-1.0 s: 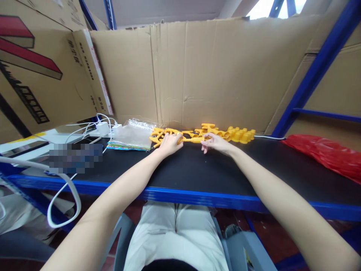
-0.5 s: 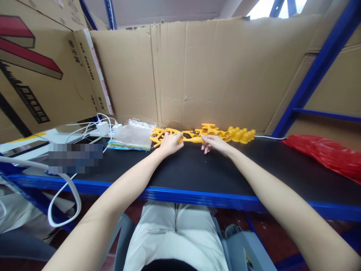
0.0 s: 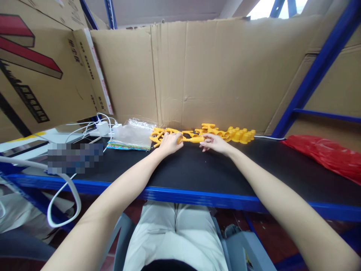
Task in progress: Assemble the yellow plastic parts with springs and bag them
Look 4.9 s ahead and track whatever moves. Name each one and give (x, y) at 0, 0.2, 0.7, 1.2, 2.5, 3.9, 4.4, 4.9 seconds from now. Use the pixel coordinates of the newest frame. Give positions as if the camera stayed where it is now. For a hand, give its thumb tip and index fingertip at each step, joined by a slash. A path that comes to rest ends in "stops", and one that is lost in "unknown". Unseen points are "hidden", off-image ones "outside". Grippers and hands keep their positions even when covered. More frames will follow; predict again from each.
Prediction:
yellow T-handle corkscrew: (183, 139) (183, 139) (183, 139) (192, 130) (198, 130) hidden hidden hidden
yellow plastic sleeve: (197, 139) (197, 140) (197, 141) (206, 129) (209, 129) hidden hidden hidden
left hand: (181, 142)/(182, 138) (181, 142)/(181, 139) (181, 142)/(182, 138) (185, 144)/(186, 129) (178, 145)/(179, 142) (174, 142)/(174, 138) (168, 138)/(171, 135) (168, 125)/(168, 124)
right hand: (200, 144)/(200, 139) (200, 144)/(200, 139) (199, 140)/(200, 144) (212, 128)/(213, 129) (207, 137)/(206, 132) (217, 138)/(216, 131) stops

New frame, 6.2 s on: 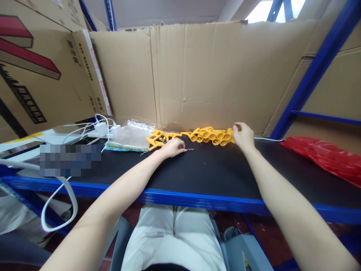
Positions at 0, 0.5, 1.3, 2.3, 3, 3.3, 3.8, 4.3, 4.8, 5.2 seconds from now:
yellow T-handle corkscrew: (183, 150) (183, 149) (178, 150) (180, 145) (180, 143) (181, 144) (181, 144) (181, 142) stops
yellow plastic sleeve: hidden (251, 139) (238, 145) (202, 144) (198, 143) (197, 145) (197, 146) (199, 142) stops
left hand: (186, 151)/(184, 150) (184, 149)/(184, 149) (180, 148)/(174, 148) (177, 149)/(178, 143) (180, 146)/(180, 143) stops
right hand: (235, 127)/(233, 124) (248, 143)/(249, 138) (237, 140)/(240, 137) (202, 149)/(201, 144) (198, 145)/(197, 140) (198, 140)/(199, 143) (200, 140)/(203, 147) (203, 134)/(204, 148) (200, 142)/(201, 146) (199, 143)/(198, 143)

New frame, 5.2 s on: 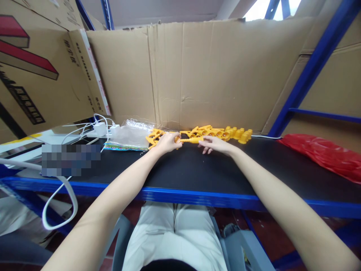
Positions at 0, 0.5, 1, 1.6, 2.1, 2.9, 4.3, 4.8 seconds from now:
yellow T-handle corkscrew: (180, 140) (181, 140) (181, 140) (181, 140) (195, 139) hidden hidden hidden
yellow plastic sleeve: (196, 140) (197, 140) (195, 140) (196, 140) (208, 134) hidden hidden hidden
right hand: (198, 142)/(197, 141) (199, 135)/(201, 146) (198, 140)/(196, 140) (198, 138)/(197, 142) (210, 123)/(210, 128) (194, 139)/(193, 126) unknown

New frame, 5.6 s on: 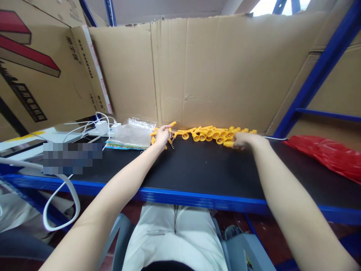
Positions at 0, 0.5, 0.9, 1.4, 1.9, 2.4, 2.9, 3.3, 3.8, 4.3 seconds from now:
yellow T-handle corkscrew: (170, 128) (179, 136) (180, 138) (178, 138) (181, 140) (181, 142) (180, 138) stops
yellow plastic sleeve: (229, 144) (210, 145) (202, 142) (203, 142) (195, 142) (199, 140) stops
left hand: (169, 131)/(172, 126) (183, 139)/(179, 139) (180, 141)/(178, 141) (178, 140)/(176, 140) (180, 141)/(181, 140) (183, 142)/(181, 140) (178, 141)/(179, 137) stops
right hand: (232, 150)/(233, 147) (211, 151)/(215, 149) (203, 149)/(205, 146) (205, 147)/(204, 144) (195, 147)/(195, 145) (200, 143)/(198, 139) (200, 144)/(199, 137) (202, 133)/(201, 147) stops

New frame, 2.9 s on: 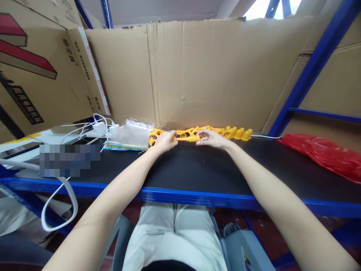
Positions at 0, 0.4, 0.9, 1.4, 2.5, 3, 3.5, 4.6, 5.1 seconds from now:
yellow T-handle corkscrew: (178, 139) (180, 141) (180, 140) (180, 139) (190, 133) (218, 108) hidden hidden hidden
yellow plastic sleeve: (193, 139) (195, 141) (196, 140) (195, 139) (200, 132) (228, 115) hidden hidden hidden
left hand: (176, 142)/(176, 137) (177, 143)/(178, 138) (178, 143)/(179, 137) (177, 142)/(178, 137) (183, 140)/(178, 124) (178, 140)/(178, 129) (178, 140)/(179, 133) (175, 145)/(176, 141) (171, 142)/(173, 143)
right hand: (197, 144)/(196, 137) (199, 133)/(198, 147) (199, 132)/(198, 148) (198, 133)/(198, 146) (202, 127)/(202, 130) (224, 118)/(229, 113) unknown

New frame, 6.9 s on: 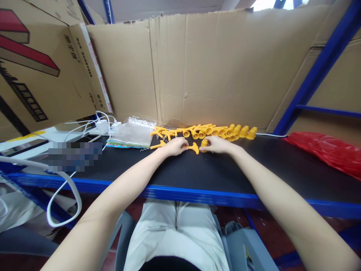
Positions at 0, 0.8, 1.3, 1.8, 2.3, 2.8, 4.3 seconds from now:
yellow T-handle corkscrew: (193, 148) (186, 143) (185, 147) (182, 146) (184, 143) (184, 140) (184, 139)
yellow plastic sleeve: (204, 145) (205, 144) (206, 144) (208, 144) (201, 142) (200, 140) (198, 139)
left hand: (188, 148)/(188, 148) (180, 145)/(188, 143) (186, 147)/(184, 145) (183, 146)/(179, 145) (185, 146)/(183, 141) (181, 144)/(182, 139) (182, 141)/(182, 136)
right hand: (201, 150)/(207, 147) (201, 149)/(206, 146) (206, 149)/(207, 146) (210, 149)/(209, 145) (202, 147)/(200, 142) (199, 143)/(196, 138) (200, 138)/(196, 139)

